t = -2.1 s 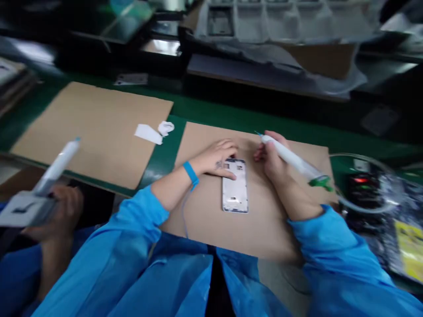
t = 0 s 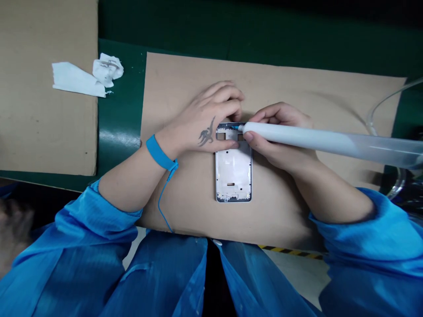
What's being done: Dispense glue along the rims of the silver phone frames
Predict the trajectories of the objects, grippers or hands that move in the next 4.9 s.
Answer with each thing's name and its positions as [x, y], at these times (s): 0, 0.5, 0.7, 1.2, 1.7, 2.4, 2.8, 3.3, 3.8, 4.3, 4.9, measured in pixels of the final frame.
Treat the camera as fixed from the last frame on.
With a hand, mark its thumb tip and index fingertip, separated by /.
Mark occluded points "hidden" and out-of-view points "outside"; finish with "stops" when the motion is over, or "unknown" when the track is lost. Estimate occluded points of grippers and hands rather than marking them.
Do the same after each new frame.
white glue syringe with blue tip and air hose: [330, 143] [336, 142] [337, 141] [340, 138] [345, 137] [345, 135] [349, 135] [344, 136] [344, 136] [339, 137] [335, 139]
left hand: [240, 150]/[235, 126] [241, 152]/[236, 128] [242, 152]/[236, 128] [239, 152]/[235, 128] [234, 150]/[234, 126] [235, 150]/[234, 127] [233, 149]/[233, 128] stops

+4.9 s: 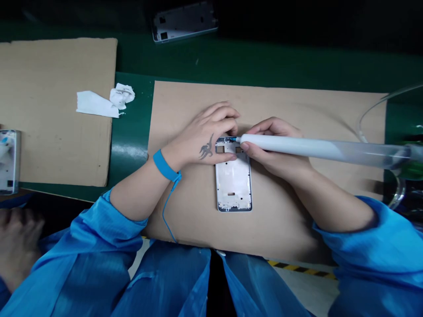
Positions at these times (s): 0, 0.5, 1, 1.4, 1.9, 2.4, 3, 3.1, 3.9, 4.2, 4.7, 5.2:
white glue syringe with blue tip and air hose: [325, 150] [329, 147] [329, 147] [350, 150] [289, 178] [325, 95] [238, 77] [237, 71] [259, 110] [307, 140] [337, 157] [323, 156]
silver phone frame: [234, 174] [234, 174] [234, 175] [233, 135] [249, 121] [324, 53] outside stops
silver phone frame: [185, 22] [185, 22] [185, 22] [185, 22] [185, 22] [185, 22] [214, 37] [209, 34] [264, 126] [234, 166] [244, 175] [234, 179]
left hand: [231, 160]/[233, 139] [232, 161]/[234, 139] [233, 160]/[234, 139] [229, 124]/[222, 77] [233, 127]/[220, 65] [229, 130]/[208, 86] [231, 145]/[222, 102] [232, 145]/[222, 102] [220, 111]/[214, 81] [223, 129]/[224, 106] [236, 158]/[226, 128] [237, 161]/[229, 134]
right hand: [235, 144]/[248, 137] [236, 142]/[252, 137] [238, 141]/[254, 137] [292, 111]/[294, 111] [244, 152]/[244, 124] [309, 81]/[326, 63] [226, 73]/[219, 44] [225, 79]/[219, 44] [243, 102]/[266, 80] [266, 116]/[267, 100] [252, 140]/[258, 129] [239, 141]/[250, 135]

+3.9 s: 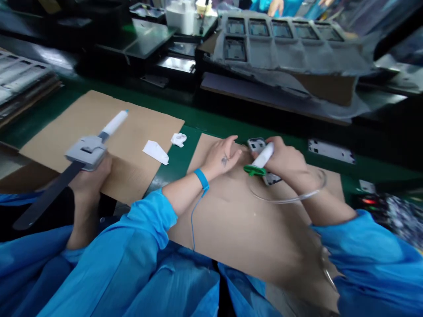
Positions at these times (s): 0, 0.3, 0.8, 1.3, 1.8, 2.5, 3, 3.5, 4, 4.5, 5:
white glue syringe with blue tip and air hose: [262, 158] [292, 180] [307, 189] [300, 188] [300, 188] [302, 187] [303, 187] [305, 188] stops
silver phone frame: [264, 160] [246, 175] [250, 188] [247, 191] stops
left hand: [238, 155]/[236, 139] [238, 166]/[240, 152] [247, 185]/[241, 165] [248, 188]/[242, 169] stops
right hand: [253, 152]/[266, 144] [266, 161]/[267, 154] [259, 172]/[262, 168] [250, 173]/[257, 172] [249, 173]/[256, 171] [248, 174]/[256, 172] [249, 174]/[257, 173] stops

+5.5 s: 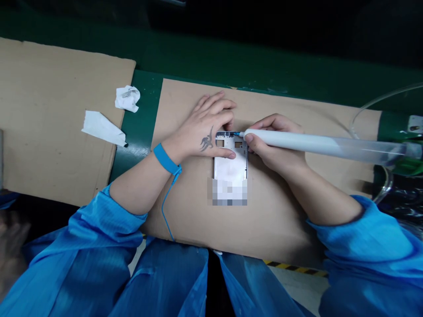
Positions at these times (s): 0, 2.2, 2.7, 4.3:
white glue syringe with blue tip and air hose: [321, 145] [270, 156] [218, 60] [330, 95]
silver phone frame: [231, 168] [309, 62] stops
silver phone frame: hidden outside outside [261, 127]
left hand: [235, 160]/[228, 134] [214, 111]/[213, 86] [221, 120]/[210, 95] [211, 105]/[207, 89]
right hand: [236, 135]/[250, 133] [245, 133]/[248, 116] [201, 55]/[211, 22] [312, 62]/[298, 63]

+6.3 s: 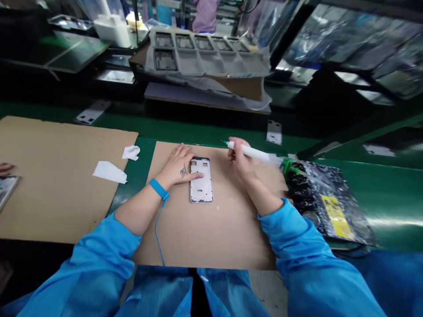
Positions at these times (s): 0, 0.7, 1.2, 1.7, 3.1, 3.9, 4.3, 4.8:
white glue syringe with blue tip and air hose: [256, 155] [239, 168] [238, 169] [238, 170] [240, 168] [240, 167] stops
silver phone frame: [201, 180] [204, 189] [204, 195] stops
left hand: [201, 176]/[196, 157] [203, 180]/[194, 168] [204, 187]/[196, 172] stops
right hand: [235, 136]/[229, 138] [206, 163]/[209, 162] [201, 171]/[208, 169] [201, 172]/[208, 169] [201, 173]/[209, 171] stops

